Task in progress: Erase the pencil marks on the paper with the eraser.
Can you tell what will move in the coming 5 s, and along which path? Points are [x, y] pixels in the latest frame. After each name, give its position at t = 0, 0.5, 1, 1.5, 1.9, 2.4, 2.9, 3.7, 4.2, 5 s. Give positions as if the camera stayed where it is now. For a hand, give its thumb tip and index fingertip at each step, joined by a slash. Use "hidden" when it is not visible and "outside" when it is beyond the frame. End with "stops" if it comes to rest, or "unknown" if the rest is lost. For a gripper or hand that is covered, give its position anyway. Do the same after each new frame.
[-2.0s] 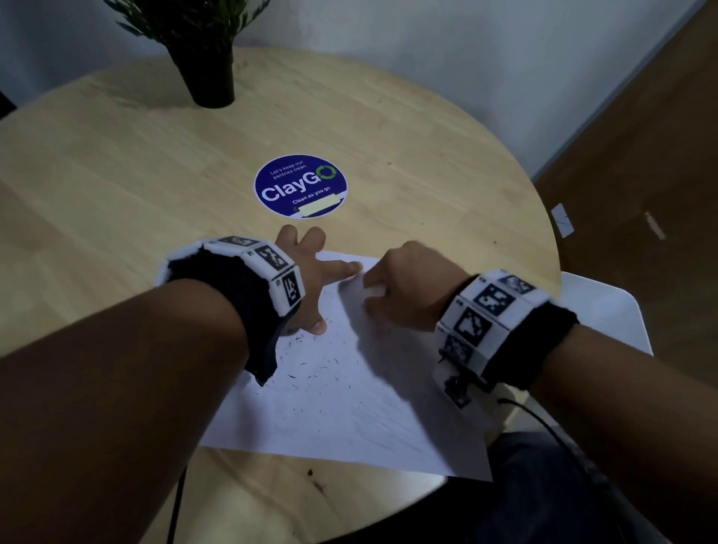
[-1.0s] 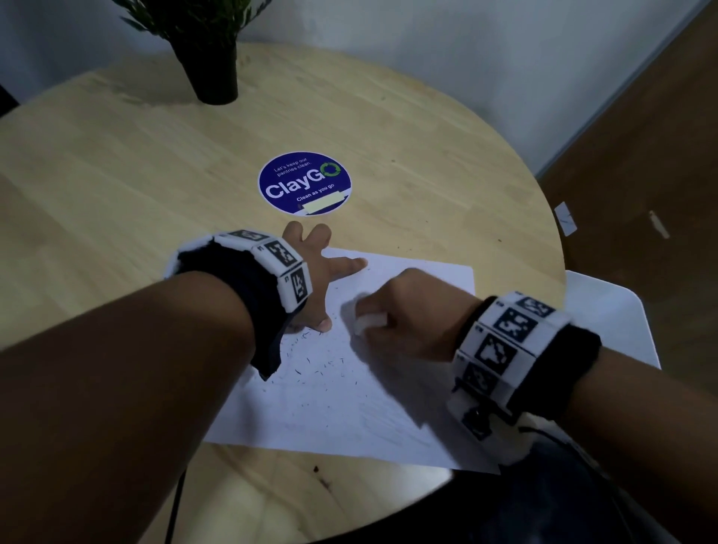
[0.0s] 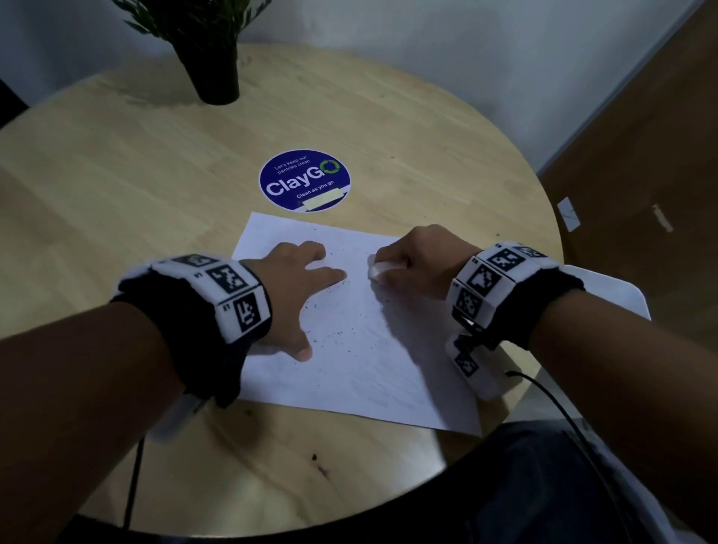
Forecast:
white sheet of paper with pencil marks: [351, 314] [352, 317] [352, 316] [351, 314] [351, 312] [350, 308] [349, 302] [351, 300] [338, 289] [331, 283]
small white eraser: [383, 268] [380, 287] [387, 280] [386, 290] [379, 303] [385, 286] [370, 314] [373, 337] [377, 290] [363, 315]
left hand: [309, 351]/[341, 268] [308, 352]/[355, 278] [309, 353]/[360, 263] [309, 350]/[361, 263] [307, 350]/[360, 264] [310, 347]/[359, 259] [313, 342]/[358, 255] [311, 342]/[357, 254] [318, 328]/[340, 269] [309, 352]/[346, 269]
right hand: [388, 268]/[401, 279] [377, 290]/[390, 298] [378, 281]/[388, 293] [383, 290]/[394, 298] [371, 304]/[382, 313] [375, 288]/[391, 301] [365, 311]/[368, 318] [363, 335]/[374, 343] [371, 292]/[381, 296] [346, 318]/[362, 322]

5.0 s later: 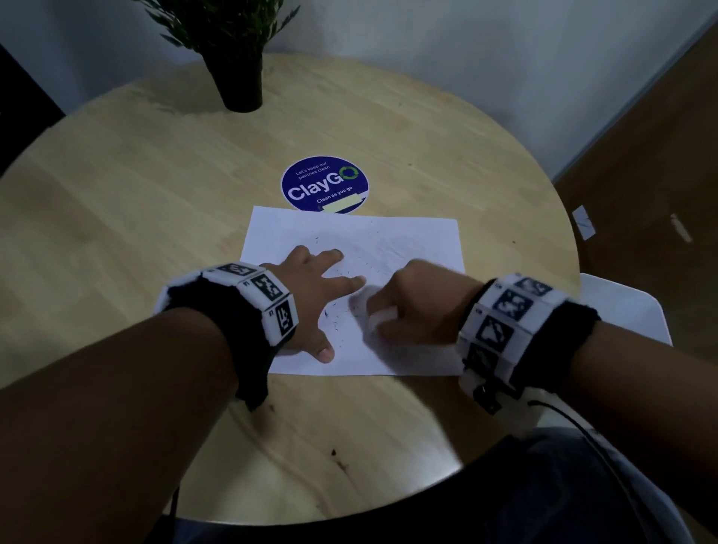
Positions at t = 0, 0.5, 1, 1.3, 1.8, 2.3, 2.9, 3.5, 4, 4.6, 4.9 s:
small white eraser: [381, 317] [371, 312] [365, 311] [385, 313] [385, 330] [394, 299] [389, 278] [392, 292] [390, 337] [397, 338] [397, 275]
right hand: [366, 320]/[380, 324] [358, 316]/[359, 320] [357, 309]/[354, 314] [372, 316]/[383, 319] [371, 336]/[383, 337] [380, 303]/[386, 304] [378, 285]/[375, 285] [377, 301]/[377, 302] [372, 352]/[374, 349] [381, 354]/[384, 353] [397, 272]/[396, 282]

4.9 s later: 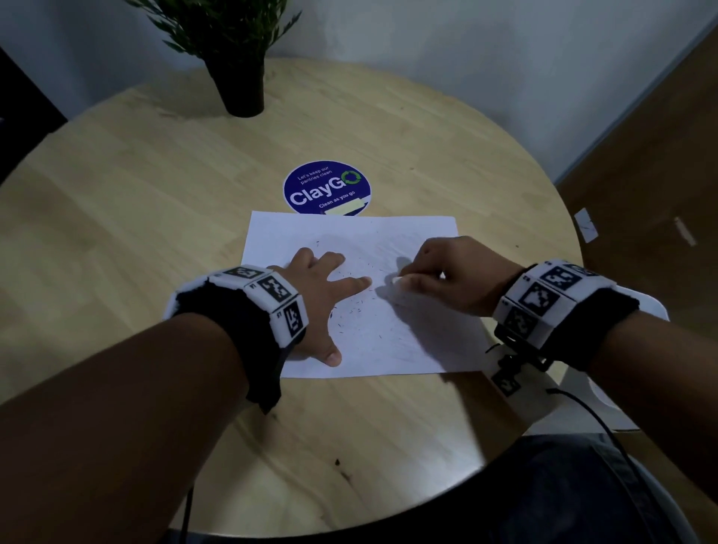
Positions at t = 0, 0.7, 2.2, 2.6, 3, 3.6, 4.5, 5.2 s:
white sheet of paper with pencil marks: [355, 289] [355, 289] [355, 289] [348, 310] [332, 354] stops
small white eraser: [399, 280] [373, 333] [387, 355] [411, 272] [402, 284] [387, 275] [395, 278] [367, 297]
left hand: [336, 356]/[370, 273] [337, 357]/[369, 275] [336, 356]/[370, 273] [340, 357]/[363, 295] [335, 337]/[349, 260] [334, 340]/[352, 261] [330, 342]/[367, 257] [330, 346]/[363, 265]
right hand: [400, 277]/[398, 288] [375, 329]/[377, 343] [388, 352]/[384, 363] [414, 275]/[402, 269] [402, 287]/[392, 283] [378, 268]/[375, 273] [383, 271]/[383, 273] [354, 288]/[353, 289]

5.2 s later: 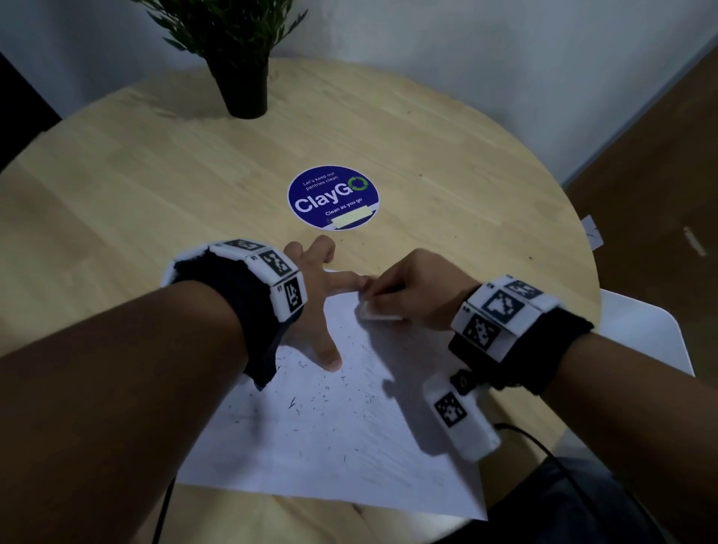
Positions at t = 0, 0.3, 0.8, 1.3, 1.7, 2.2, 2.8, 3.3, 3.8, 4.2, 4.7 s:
small white eraser: [378, 312] [379, 310] [386, 303] [387, 291] [376, 309] [383, 308] [381, 316] [393, 292] [403, 286] [401, 285] [391, 282]
right hand: [364, 303]/[363, 303] [367, 301]/[361, 298] [382, 308]/[369, 313] [375, 293]/[395, 304] [374, 314]/[392, 314] [384, 309]/[400, 312] [379, 319]/[403, 326] [388, 293]/[403, 309] [402, 287]/[423, 295] [393, 285]/[420, 294] [380, 281]/[399, 295]

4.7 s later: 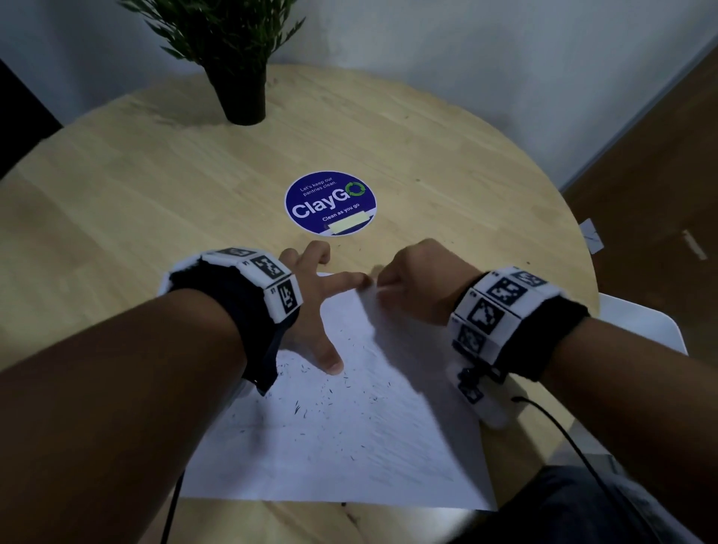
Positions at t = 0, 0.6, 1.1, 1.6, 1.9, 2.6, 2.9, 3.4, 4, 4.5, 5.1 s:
small white eraser: [387, 288] [377, 284] [382, 318] [386, 320] [387, 321] [385, 317] [385, 329] [379, 342] [377, 328] [375, 336] [384, 319]
right hand: [376, 287]/[395, 301] [365, 285]/[374, 287] [381, 315]/[403, 323] [380, 323]/[395, 333] [385, 315]/[409, 327] [384, 313]/[404, 323] [381, 331]/[390, 340] [372, 345]/[391, 358] [369, 335]/[386, 342] [364, 342]/[354, 344] [383, 319]/[389, 327]

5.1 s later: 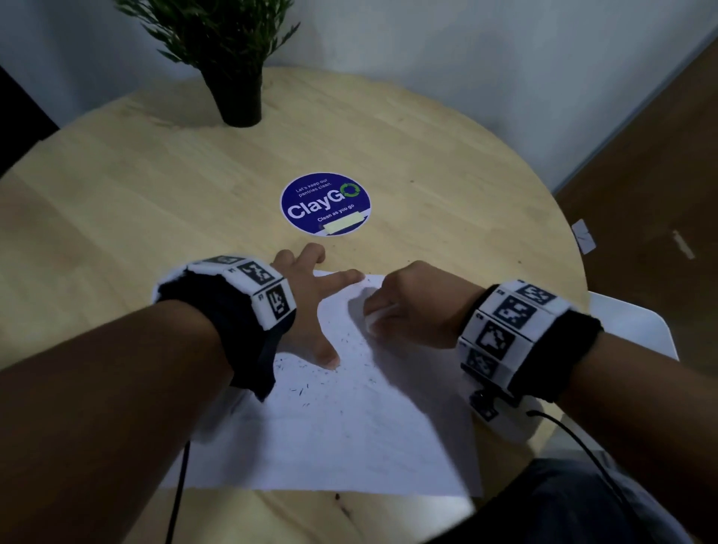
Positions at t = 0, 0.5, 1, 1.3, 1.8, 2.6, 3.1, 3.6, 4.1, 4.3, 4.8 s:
small white eraser: [378, 317] [391, 303] [398, 304] [376, 314] [372, 337] [372, 333] [378, 316] [372, 365] [378, 283] [377, 331] [379, 334]
left hand: [336, 360]/[361, 269] [340, 383]/[361, 289] [339, 383]/[360, 287] [338, 385]/[359, 288] [339, 386]/[358, 293] [336, 383]/[364, 287] stops
right hand: [377, 317]/[382, 325] [394, 301]/[386, 305] [392, 310]/[387, 313] [378, 313]/[377, 319] [356, 358]/[367, 358] [365, 349]/[362, 354] [371, 333]/[372, 332] [362, 387]/[361, 382] [368, 297]/[372, 294] [365, 345]/[372, 349] [367, 348]/[361, 341]

